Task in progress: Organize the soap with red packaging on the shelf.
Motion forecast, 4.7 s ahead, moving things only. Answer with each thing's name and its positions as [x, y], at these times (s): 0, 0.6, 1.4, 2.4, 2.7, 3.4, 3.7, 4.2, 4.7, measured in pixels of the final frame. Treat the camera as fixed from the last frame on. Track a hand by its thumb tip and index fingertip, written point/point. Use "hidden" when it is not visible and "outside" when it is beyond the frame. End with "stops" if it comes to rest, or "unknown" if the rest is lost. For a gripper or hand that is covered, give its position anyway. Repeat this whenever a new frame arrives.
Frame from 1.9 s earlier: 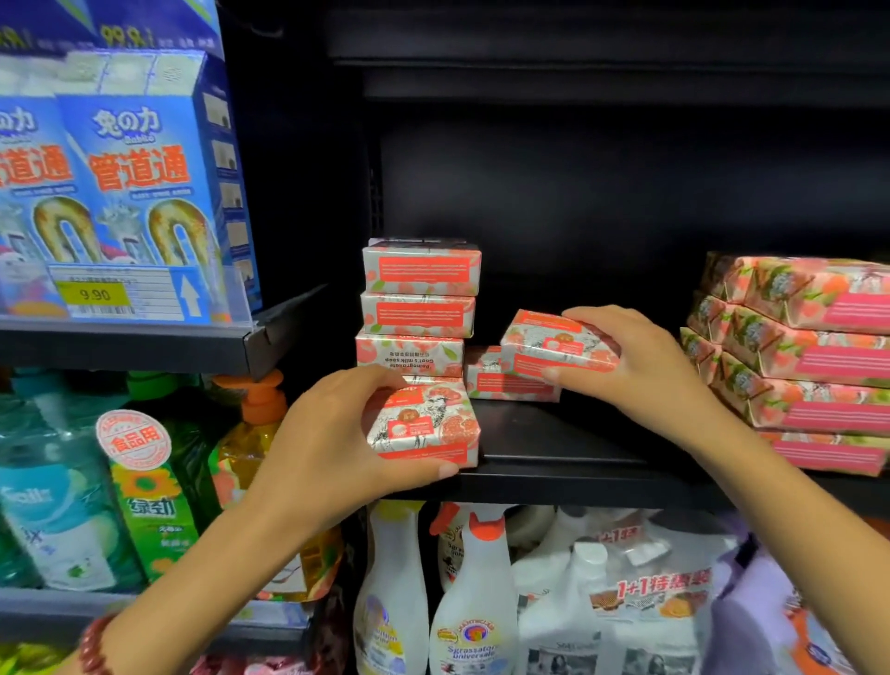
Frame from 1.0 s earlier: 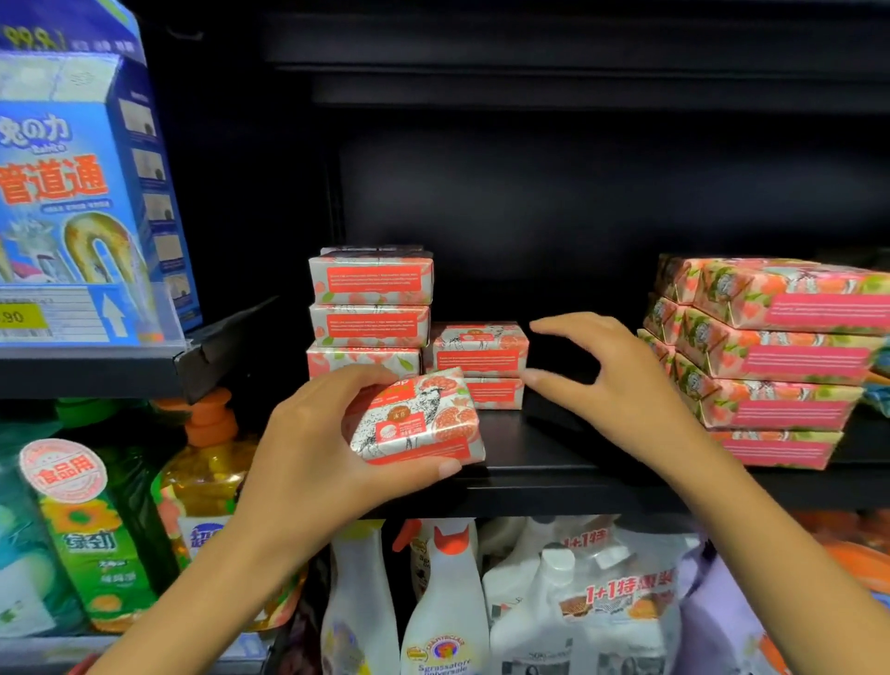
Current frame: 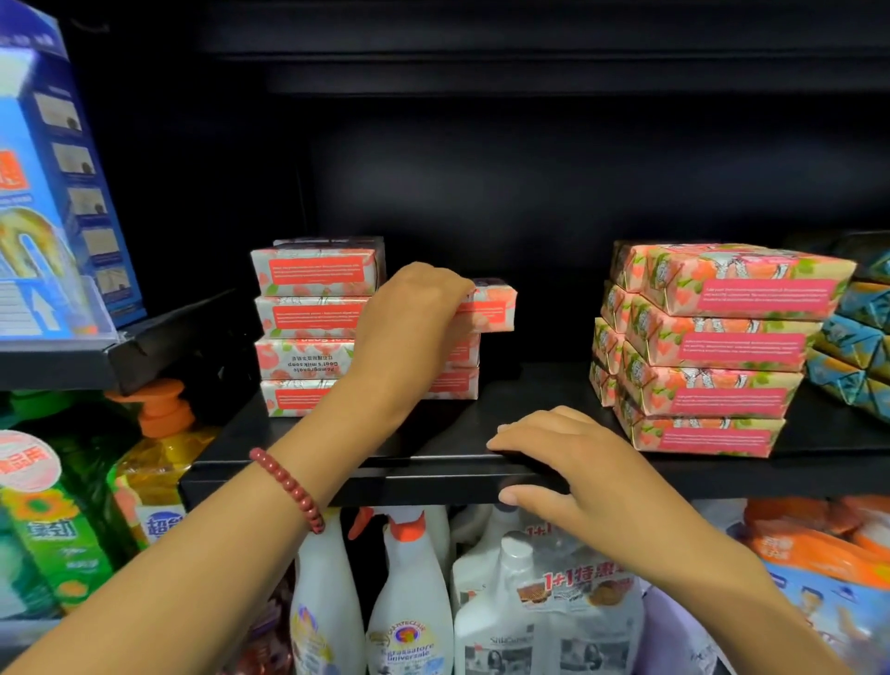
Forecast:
red and white soap bar: [476, 306] [450, 305] [424, 306] stops
red and white soap bar: [314, 271] [314, 271] [314, 271] [346, 246] [479, 302] [447, 261] [440, 266] [435, 266] [429, 262]
red and white soap bar: [313, 316] [313, 316] [313, 316] [313, 316] [332, 312] [328, 385] [342, 413] [351, 426] [411, 413]
left hand: [472, 311]/[462, 293] [423, 359]/[423, 306] [347, 431]/[339, 421] [288, 386]/[282, 349] [358, 320]/[318, 280] [358, 420]/[297, 362] [377, 458]/[317, 389] [388, 474]/[334, 403] [448, 453]/[395, 400]
right hand: [490, 487]/[470, 431] [491, 485]/[471, 431] [415, 332]/[416, 293] [307, 264]/[350, 220] [449, 331]/[474, 278] [426, 279]/[456, 221] [426, 275]/[449, 226] [446, 277]/[476, 227] [477, 306]/[522, 244]

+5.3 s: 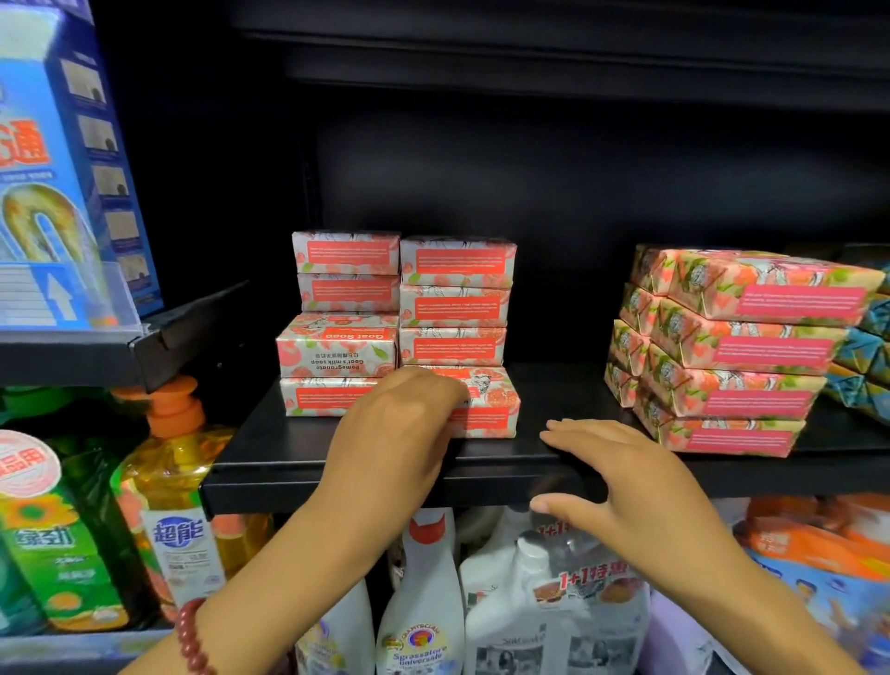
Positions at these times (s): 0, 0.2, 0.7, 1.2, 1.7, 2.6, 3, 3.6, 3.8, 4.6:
red and white soap bar: [470, 401] [470, 400] [465, 389] [446, 402] stops
red and white soap bar: [338, 347] [338, 347] [338, 347] [338, 347] [315, 352] [499, 352] [444, 354] [455, 364] stops
red and white soap bar: [331, 397] [331, 397] [331, 397] [331, 397] [331, 397] [342, 398] [323, 420] [371, 354] [450, 310] [462, 314]
left hand: [430, 442]/[453, 410] [429, 439]/[455, 406] [430, 415]/[451, 393] [353, 453]/[337, 459] [346, 471]/[340, 450] [368, 419]/[358, 346] [374, 463]/[328, 385] [405, 396]/[375, 311] [477, 339]/[449, 270] [460, 331]/[444, 287]
right hand: [520, 489]/[521, 400] [518, 484]/[519, 397] [523, 489]/[521, 403] [373, 365]/[376, 321] [308, 375]/[314, 320] [472, 391]/[483, 305] [421, 378]/[425, 306] [468, 376]/[493, 302] [503, 441]/[504, 371] [497, 480]/[497, 399]

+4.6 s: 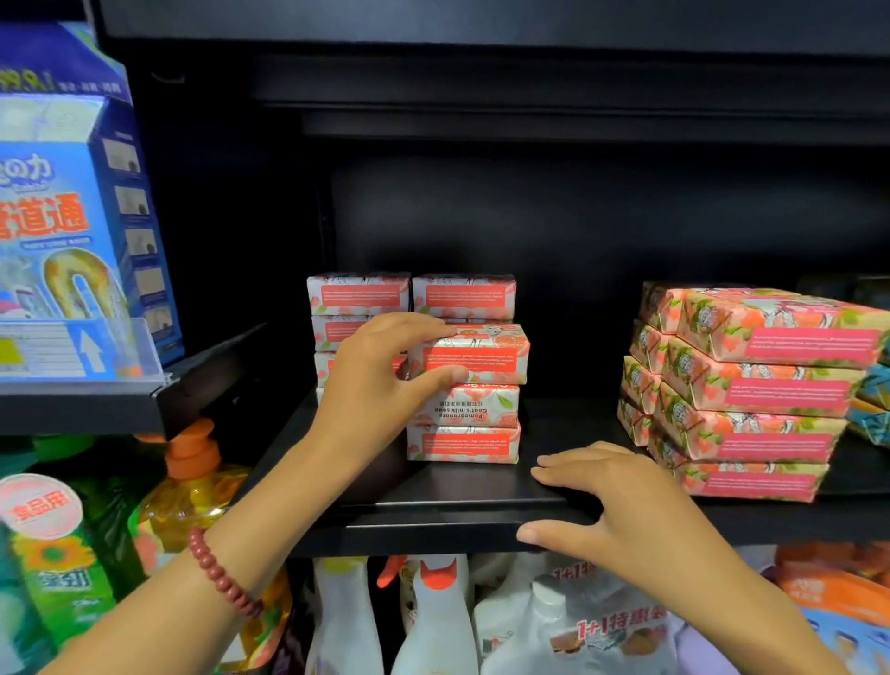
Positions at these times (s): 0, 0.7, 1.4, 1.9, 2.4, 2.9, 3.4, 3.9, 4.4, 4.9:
red and white soap bar: [359, 294] [359, 294] [350, 295] [344, 297] [381, 274] [578, 307] [516, 285] [468, 314] stops
red and white soap bar: [338, 331] [338, 331] [338, 331] [338, 331] [338, 331] [371, 332] [347, 361] [318, 420] [454, 473] [475, 475]
left hand: [468, 372]/[452, 329] [353, 514]/[352, 482] [347, 512]/[349, 489] [346, 510]/[351, 491] [362, 469]/[359, 434] [389, 359]/[363, 306] [363, 387]/[333, 352] [328, 451]/[307, 390] [463, 502]/[447, 437] [473, 503]/[466, 451]
right hand: [507, 526]/[507, 439] [369, 320]/[381, 269] [339, 320]/[358, 290] [344, 325]/[351, 261] [385, 326]/[394, 226] [560, 352]/[601, 267] [508, 326]/[523, 242] [465, 325]/[467, 276] [536, 422]/[527, 363] [545, 532]/[530, 447]

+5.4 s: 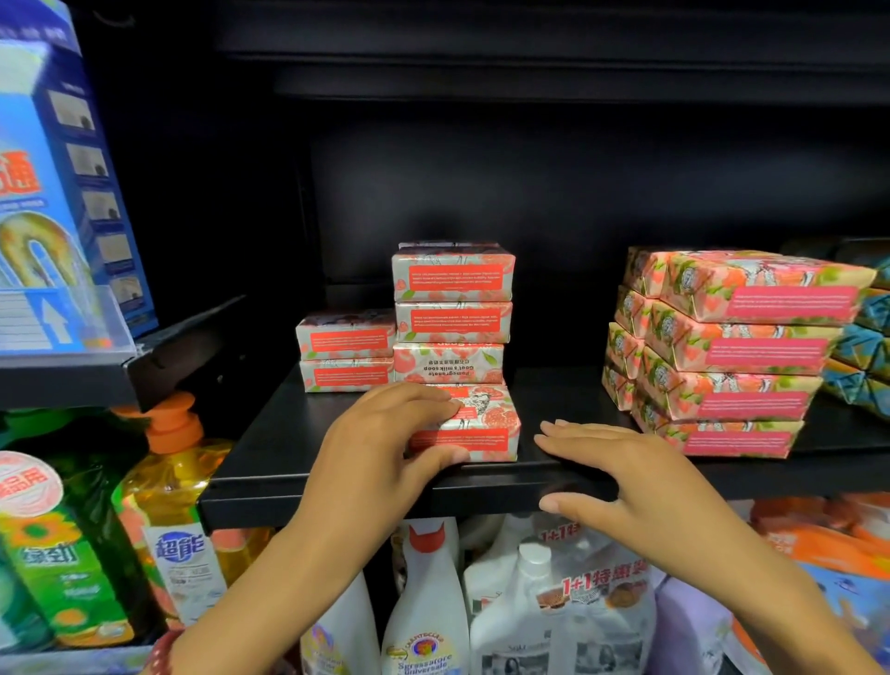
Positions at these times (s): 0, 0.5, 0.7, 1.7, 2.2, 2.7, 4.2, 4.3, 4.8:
red and white soap bar: [345, 337] [345, 337] [363, 337] [342, 369] [451, 382] [461, 378] [462, 390] stops
red and white soap bar: [346, 374] [346, 374] [346, 374] [346, 374] [346, 374] [346, 374] [332, 348] [373, 330] [469, 342]
left hand: [467, 455]/[453, 405] [443, 397]/[413, 338] [377, 359]/[356, 302] [365, 391]/[327, 327] [476, 402]/[437, 330] [451, 395]/[429, 353] [367, 381]/[308, 307] [412, 369]/[357, 291] [490, 356]/[455, 298]
right hand: [530, 498]/[515, 416] [503, 489]/[512, 401] [491, 493]/[508, 395] [509, 480]/[521, 433] [505, 489]/[523, 439] [506, 488]/[524, 436] [502, 491]/[525, 435] [502, 492]/[525, 436] [503, 491]/[524, 444]

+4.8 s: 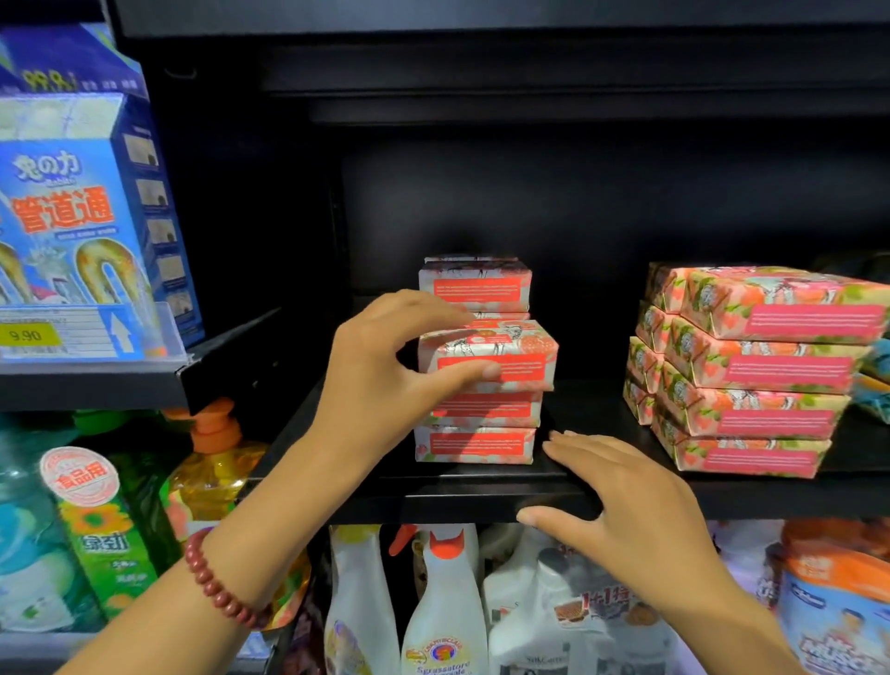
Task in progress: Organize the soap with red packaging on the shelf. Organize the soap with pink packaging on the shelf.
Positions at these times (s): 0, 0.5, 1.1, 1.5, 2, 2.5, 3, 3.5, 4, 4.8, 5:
pink floral soap bar: [786, 306] [786, 306] [786, 307] [820, 339] [800, 376] [821, 388] [803, 380] [724, 443] [669, 461] [634, 427] [614, 413]
left hand: [507, 369]/[474, 313] [484, 359]/[460, 313] [680, 509]/[633, 482] [703, 402]/[685, 412] [767, 407]/[719, 358] [792, 361]/[763, 399] [775, 439]/[718, 373] [717, 490]/[653, 404] [667, 495]/[607, 427] [621, 454]/[597, 433] [576, 454]/[588, 440]
right hand: [520, 500]/[541, 455] [526, 517]/[527, 442] [770, 373]/[788, 277] [852, 364]/[857, 306] [834, 427]/[871, 250] [800, 389]/[836, 357] [832, 414]/[800, 289] [736, 457]/[737, 390] [717, 504]/[694, 478] [716, 502]/[695, 485] [717, 502]/[694, 486]

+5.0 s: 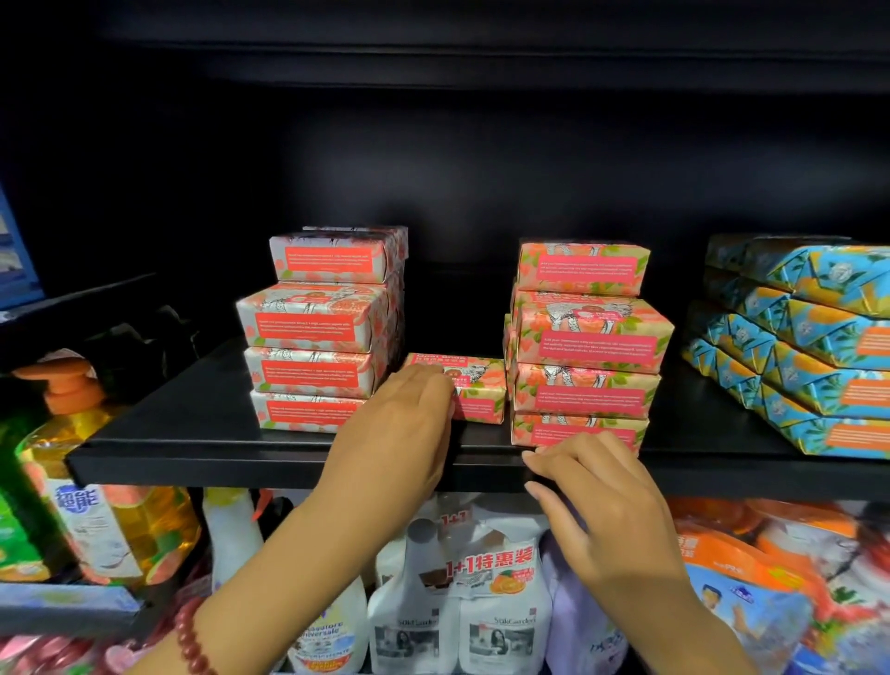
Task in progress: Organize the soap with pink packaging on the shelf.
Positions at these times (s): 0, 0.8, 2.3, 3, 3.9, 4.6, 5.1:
pink floral soap bar: [455, 387] [492, 395] stops
pink floral soap bar: [592, 333] [583, 343] [523, 383] [472, 381] [457, 366] [464, 354] [468, 346]
left hand: [427, 427]/[436, 413] [470, 432]/[470, 435] [516, 418]/[489, 311] [471, 450]/[434, 346] [470, 397]/[415, 348] [474, 391]/[426, 355] [421, 393]/[442, 346]
right hand: [534, 476]/[527, 460] [584, 383]/[602, 314] [523, 415]/[542, 269] [542, 415]/[550, 357] [534, 486]/[532, 456] [536, 473]/[536, 463] [538, 470]/[538, 464]

